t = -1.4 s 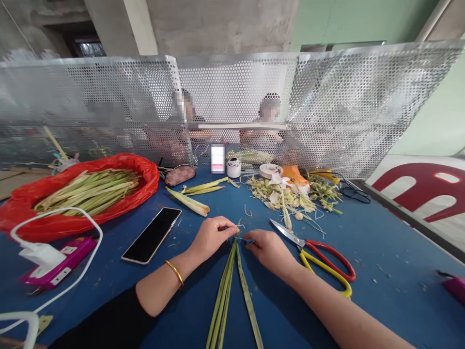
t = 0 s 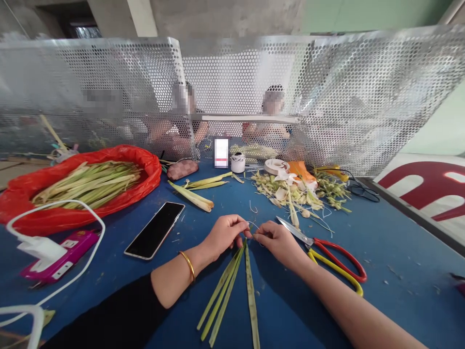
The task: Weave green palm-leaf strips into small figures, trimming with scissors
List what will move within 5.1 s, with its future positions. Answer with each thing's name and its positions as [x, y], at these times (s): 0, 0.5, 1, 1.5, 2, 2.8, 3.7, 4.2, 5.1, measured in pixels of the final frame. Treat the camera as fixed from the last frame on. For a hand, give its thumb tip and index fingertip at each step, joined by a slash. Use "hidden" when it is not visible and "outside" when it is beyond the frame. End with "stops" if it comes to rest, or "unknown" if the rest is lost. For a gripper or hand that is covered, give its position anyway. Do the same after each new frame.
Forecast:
bundle of green palm-leaf strips: [235, 275] [231, 268] [230, 266] [229, 265] [230, 264] [230, 266] [227, 264] [227, 264] [231, 267]
thin pale tying string: [251, 224] [253, 233] [255, 233] [253, 232] [250, 229] [251, 233] [252, 235] [245, 230] [249, 223]
left hand: [250, 223]/[248, 231] [253, 237]/[254, 247] [255, 233]/[256, 242] [252, 231]/[253, 233] [247, 236]/[250, 237] [247, 230]/[249, 233] [236, 224]/[237, 231] [241, 222]/[240, 227] [250, 225]/[245, 232]
right hand: [255, 235]/[260, 243] [255, 227]/[256, 238] [262, 222]/[257, 214] [256, 235]/[257, 242] [259, 230]/[253, 225] [253, 236]/[249, 236] [277, 249]/[274, 255] [248, 239]/[252, 247] [252, 241]/[256, 248]

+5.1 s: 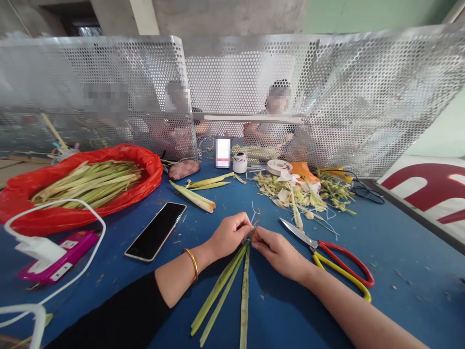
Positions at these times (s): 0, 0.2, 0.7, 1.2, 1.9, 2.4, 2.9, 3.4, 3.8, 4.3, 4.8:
thin pale tying string: [253, 225] [254, 227] [255, 230] [256, 237] [256, 234] [255, 235] [251, 235] [254, 237] [254, 235] [245, 236] [247, 238]
left hand: [253, 227]/[249, 234] [251, 229]/[248, 236] [254, 232]/[254, 236] [256, 245]/[259, 251] [256, 233]/[256, 237] [250, 240]/[254, 241] [248, 232]/[249, 239] [252, 234]/[253, 239] [248, 228]/[246, 236] [235, 224]/[236, 230] [247, 217]/[244, 225]
right hand: [255, 243]/[260, 250] [256, 244]/[260, 251] [258, 233]/[262, 242] [257, 230]/[259, 239] [260, 234]/[264, 242] [260, 233]/[255, 228] [256, 240]/[247, 236] [254, 235]/[254, 239] [262, 241]/[264, 246] [254, 250]/[259, 257] [252, 243]/[257, 250]

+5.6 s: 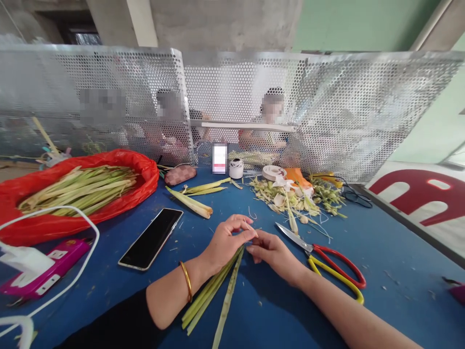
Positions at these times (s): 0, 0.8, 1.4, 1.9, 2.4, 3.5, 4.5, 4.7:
bundle of green palm-leaf strips: [224, 274] [224, 257] [227, 225] [215, 224] [223, 218] [238, 219] [233, 255] [238, 267]
red and yellow handled scissors: [319, 258] [319, 258] [320, 261] [308, 255] [304, 265] [325, 277] [294, 260] [306, 271]
thin pale tying string: [253, 233] [251, 232] [242, 221] [230, 204] [236, 204] [246, 212] [255, 215] [256, 238]
left hand: [254, 232]/[255, 237] [252, 223]/[248, 225] [246, 208]/[237, 214] [237, 205]/[231, 211] [240, 207]/[232, 217] [244, 217]/[241, 224] [258, 219]/[244, 223] [266, 226]/[254, 232]
right hand: [246, 246]/[247, 244] [257, 236]/[256, 247] [326, 268]/[307, 250] [320, 264]/[301, 237] [309, 242]/[278, 255] [296, 239]/[269, 260] [290, 259]/[285, 251] [273, 244]/[270, 233]

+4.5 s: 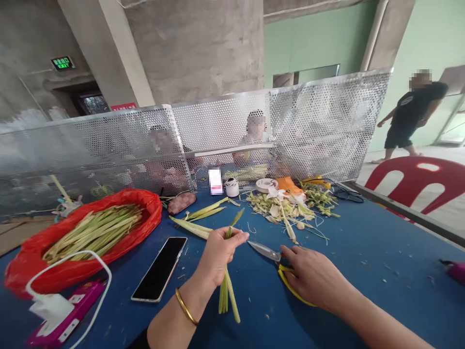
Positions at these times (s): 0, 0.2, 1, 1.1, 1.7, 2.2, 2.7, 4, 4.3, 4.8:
bundle of green palm-leaf strips: [226, 267] [231, 274] [234, 272] [235, 270] [252, 263] [254, 272] [253, 277] [242, 267] [249, 260] [251, 257]
red and yellow handled scissors: [287, 266] [277, 274] stops
thin pale tying string: [248, 230] [251, 251] hidden hidden hidden hidden hidden hidden hidden hidden
left hand: [250, 233]/[240, 239] [257, 238]/[249, 246] [231, 221]/[240, 229] [233, 224]/[238, 229] [235, 227]/[241, 225] [236, 227]/[240, 227] [233, 224]/[235, 224] [239, 232]/[237, 236] [241, 231]/[237, 239] [243, 233]/[243, 233]
right hand: [291, 268]/[286, 261] [269, 254]/[267, 245] [287, 200]/[280, 196] [293, 200]/[283, 196] [239, 254]/[242, 264] [242, 254]/[241, 273] [242, 258]/[239, 278] [243, 255]/[250, 264] [245, 251]/[252, 261] [245, 249]/[255, 259]

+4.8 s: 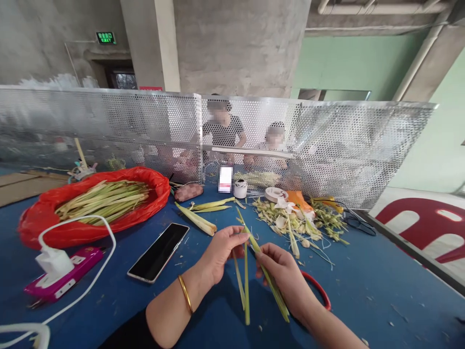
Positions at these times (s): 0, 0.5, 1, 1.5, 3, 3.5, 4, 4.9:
bundle of green palm-leaf strips: [256, 260] [255, 267] [255, 249] [259, 247] [256, 258] [255, 263] [252, 258] [255, 255]
left hand: [252, 235]/[250, 235] [247, 226]/[252, 237] [249, 228]/[253, 234] [248, 232]/[249, 235] [256, 232]/[259, 232] [256, 231]/[255, 239] [251, 228]/[251, 233] [256, 229]/[255, 233]
right hand: [252, 251]/[259, 263] [279, 223]/[275, 228] [262, 242]/[262, 252] [264, 240]/[262, 251] [258, 249]/[256, 266] [257, 249]/[248, 263] [249, 259]/[247, 255] [253, 259]/[250, 253]

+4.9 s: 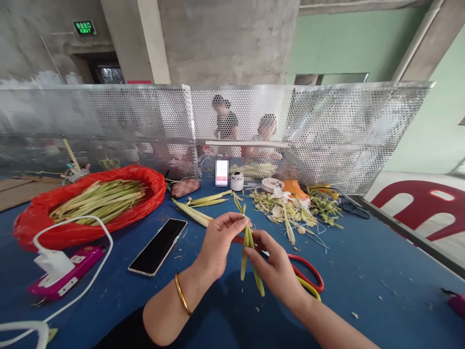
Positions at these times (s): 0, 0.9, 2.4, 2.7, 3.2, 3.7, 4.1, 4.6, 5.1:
bundle of green palm-leaf strips: [249, 244] [255, 230] [262, 217] [262, 217] [253, 230] [253, 232] [266, 234] [271, 236] [256, 237]
left hand: [249, 219]/[248, 223] [247, 213]/[244, 192] [262, 243]/[264, 245] [261, 241]/[264, 244] [247, 230]/[252, 232] [248, 229]/[250, 230] [262, 237]/[262, 240] [274, 247]/[269, 256] [254, 235]/[255, 240]
right hand: [247, 248]/[244, 243] [259, 238]/[261, 243] [269, 234]/[267, 226] [264, 238]/[264, 235] [256, 252]/[258, 256] [260, 235]/[267, 238] [270, 235]/[269, 239] [266, 238]/[265, 243] [257, 252]/[250, 241]

